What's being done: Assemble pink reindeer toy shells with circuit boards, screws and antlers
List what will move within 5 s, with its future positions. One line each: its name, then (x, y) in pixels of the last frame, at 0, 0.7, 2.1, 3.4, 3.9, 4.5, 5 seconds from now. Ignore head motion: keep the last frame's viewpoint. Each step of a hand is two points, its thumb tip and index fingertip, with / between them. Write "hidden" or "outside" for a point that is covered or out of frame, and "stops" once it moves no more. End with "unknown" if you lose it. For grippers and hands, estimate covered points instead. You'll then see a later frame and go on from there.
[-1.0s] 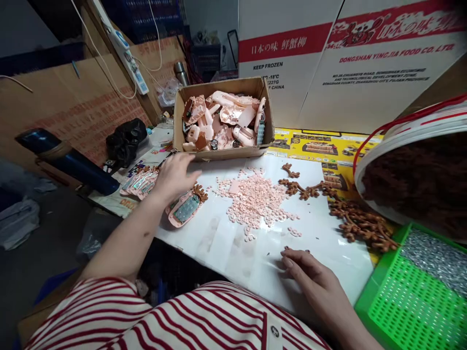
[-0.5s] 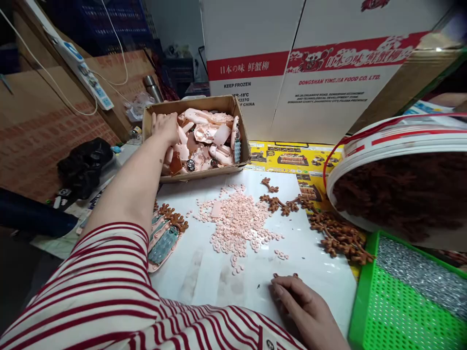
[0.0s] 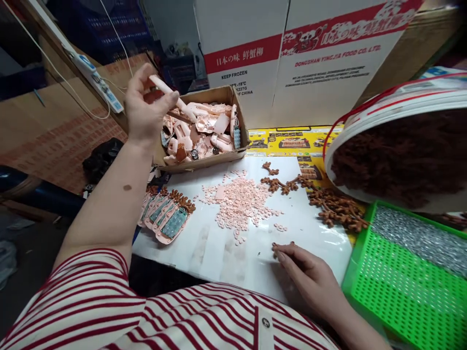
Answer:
pink reindeer toy shell: (172, 97) (330, 289) (343, 344) outside (321, 349) outside (307, 342)
green and brown circuit board: hidden (311, 287) (305, 307) (284, 289) (283, 308) (302, 321) hidden
left hand: (180, 96)/(151, 69) (266, 226)/(289, 234) (282, 300)/(294, 268) (243, 265)/(281, 264) (238, 281)/(275, 252) (253, 284)/(284, 291) (264, 298)/(284, 293)
right hand: (277, 251)/(271, 253) (318, 249)/(300, 248) (308, 288)/(308, 274) (294, 279)/(290, 259) (291, 294)/(273, 284) (316, 301)/(312, 291) (296, 290)/(289, 280)

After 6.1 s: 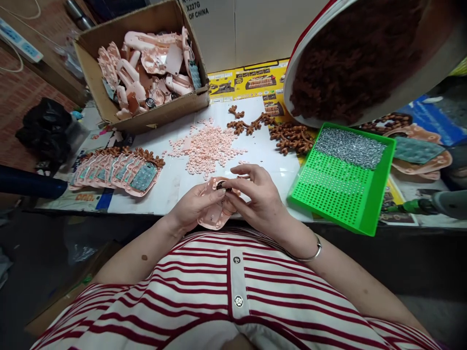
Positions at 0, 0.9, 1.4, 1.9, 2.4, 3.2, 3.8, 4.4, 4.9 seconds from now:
green and brown circuit board: hidden (243, 206) (236, 179) (236, 176) (243, 177) (242, 179) (233, 184) (221, 203) (222, 205)
left hand: (227, 191)/(232, 189) (226, 183)/(226, 188) (231, 199)/(228, 189) (229, 194)/(228, 194) (232, 199)/(231, 194) (232, 200)/(231, 195) (228, 197)/(227, 191) (222, 194)/(226, 188) (222, 193)/(227, 186)
right hand: (228, 192)/(220, 186) (254, 239)/(233, 199) (228, 181)/(225, 185) (231, 171)/(237, 183) (238, 176)/(242, 184) (237, 178)/(240, 182) (232, 188)/(224, 183) (232, 209)/(218, 203) (231, 210)/(220, 205)

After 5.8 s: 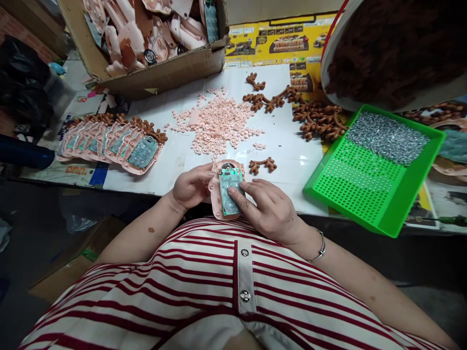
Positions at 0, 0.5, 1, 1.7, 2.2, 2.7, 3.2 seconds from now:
pink reindeer toy shell: (226, 190) (225, 186) (227, 180) (249, 177) (248, 177) (266, 181) (292, 174)
green and brown circuit board: (232, 192) (226, 187) (227, 184) (250, 178) (248, 179) (266, 183) (292, 175)
left hand: (220, 176)/(234, 171) (234, 175)/(232, 170) (234, 171)/(240, 160) (262, 182)/(261, 161) (259, 182)/(262, 163) (277, 188)/(281, 170) (308, 181)/(304, 163)
right hand: (239, 201)/(229, 191) (234, 198)/(227, 185) (222, 202)/(224, 170) (257, 186)/(254, 161) (254, 183)/(251, 161) unknown

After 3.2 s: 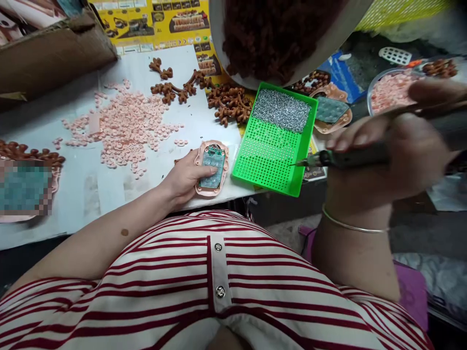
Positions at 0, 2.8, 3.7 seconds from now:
pink reindeer toy shell: (211, 168) (211, 179) (212, 173)
green and brown circuit board: (212, 169) (213, 180) (212, 174)
electric screwdriver: (390, 149) (296, 106) (347, 107)
left hand: (223, 172)/(221, 154) (222, 182)/(223, 168) (223, 174)/(222, 160)
right hand: (391, 128)/(408, 102) (219, 133)/(223, 115) (263, 128)/(269, 114)

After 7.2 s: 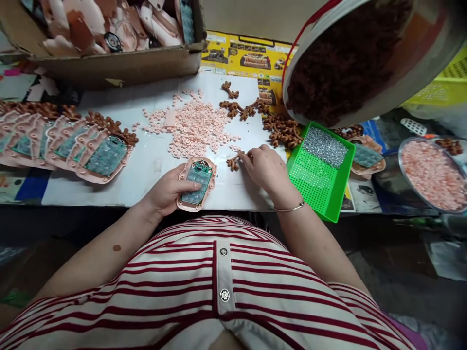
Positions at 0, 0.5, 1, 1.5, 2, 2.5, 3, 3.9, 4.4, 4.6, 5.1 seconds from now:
pink reindeer toy shell: (196, 185) (198, 188) (206, 190) (208, 194) (210, 193) (213, 196) (214, 199) (178, 177) (101, 155) (93, 150) (106, 163)
green and brown circuit board: (196, 186) (198, 189) (207, 191) (208, 194) (209, 194) (212, 197) (214, 201) (180, 177) (99, 153) (92, 150) (112, 163)
brown plastic antlers: (236, 160) (241, 162) (227, 168) (225, 170) (231, 168) (231, 174) (232, 178) (197, 149) (124, 136) (124, 132) (123, 138)
left hand: (205, 186)/(207, 168) (208, 192)/(213, 177) (215, 195)/(220, 181) (217, 196)/(221, 186) (217, 197)/(223, 185) (219, 201)/(225, 189) (221, 205)/(225, 192) (186, 178)/(188, 162) (127, 160)/(117, 138) (120, 156)/(110, 136) (97, 78)/(80, 54)
right hand: (243, 155)/(246, 162) (239, 149)/(239, 148) (222, 153)/(227, 153) (216, 169)/(220, 164) (231, 177)/(228, 157) (234, 171)/(230, 161) (225, 176)/(233, 170) (235, 171)/(231, 163) (228, 175)/(227, 175) stops

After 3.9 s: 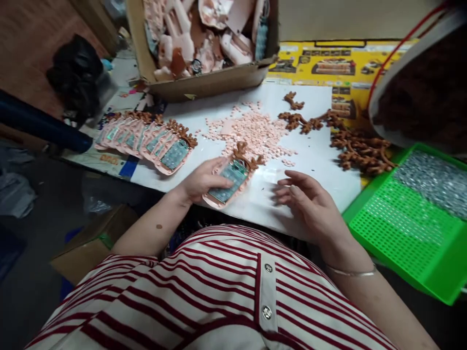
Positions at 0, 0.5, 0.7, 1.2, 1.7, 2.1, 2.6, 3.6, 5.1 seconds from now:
pink reindeer toy shell: (228, 182) (171, 152) (167, 147) (173, 159) stops
green and brown circuit board: (228, 182) (170, 150) (166, 147) (177, 159) stops
brown plastic antlers: (248, 157) (188, 138) (188, 135) (187, 140) stops
pink reindeer toy shell: (155, 19) (155, 19) (155, 19) (155, 19) outside outside (251, 110) (236, 174) (283, 198)
green and brown circuit board: hidden hidden hidden hidden hidden hidden (287, 162) (250, 219) (303, 234)
left hand: (234, 184)/(237, 169) (186, 158)/(183, 139) (182, 154)/(178, 138) (181, 94)/(174, 77) (159, 56)/(156, 48) outside (233, 107)/(226, 79) (241, 215)/(253, 185) (280, 185)/(300, 191)
right hand: (285, 187)/(281, 177) (276, 189)/(273, 188) (278, 190)/(276, 189) (280, 189)/(275, 191) (284, 185)/(278, 189) (283, 184)/(274, 188) (312, 130)/(296, 118) (260, 224)/(241, 206) (298, 197)/(304, 185)

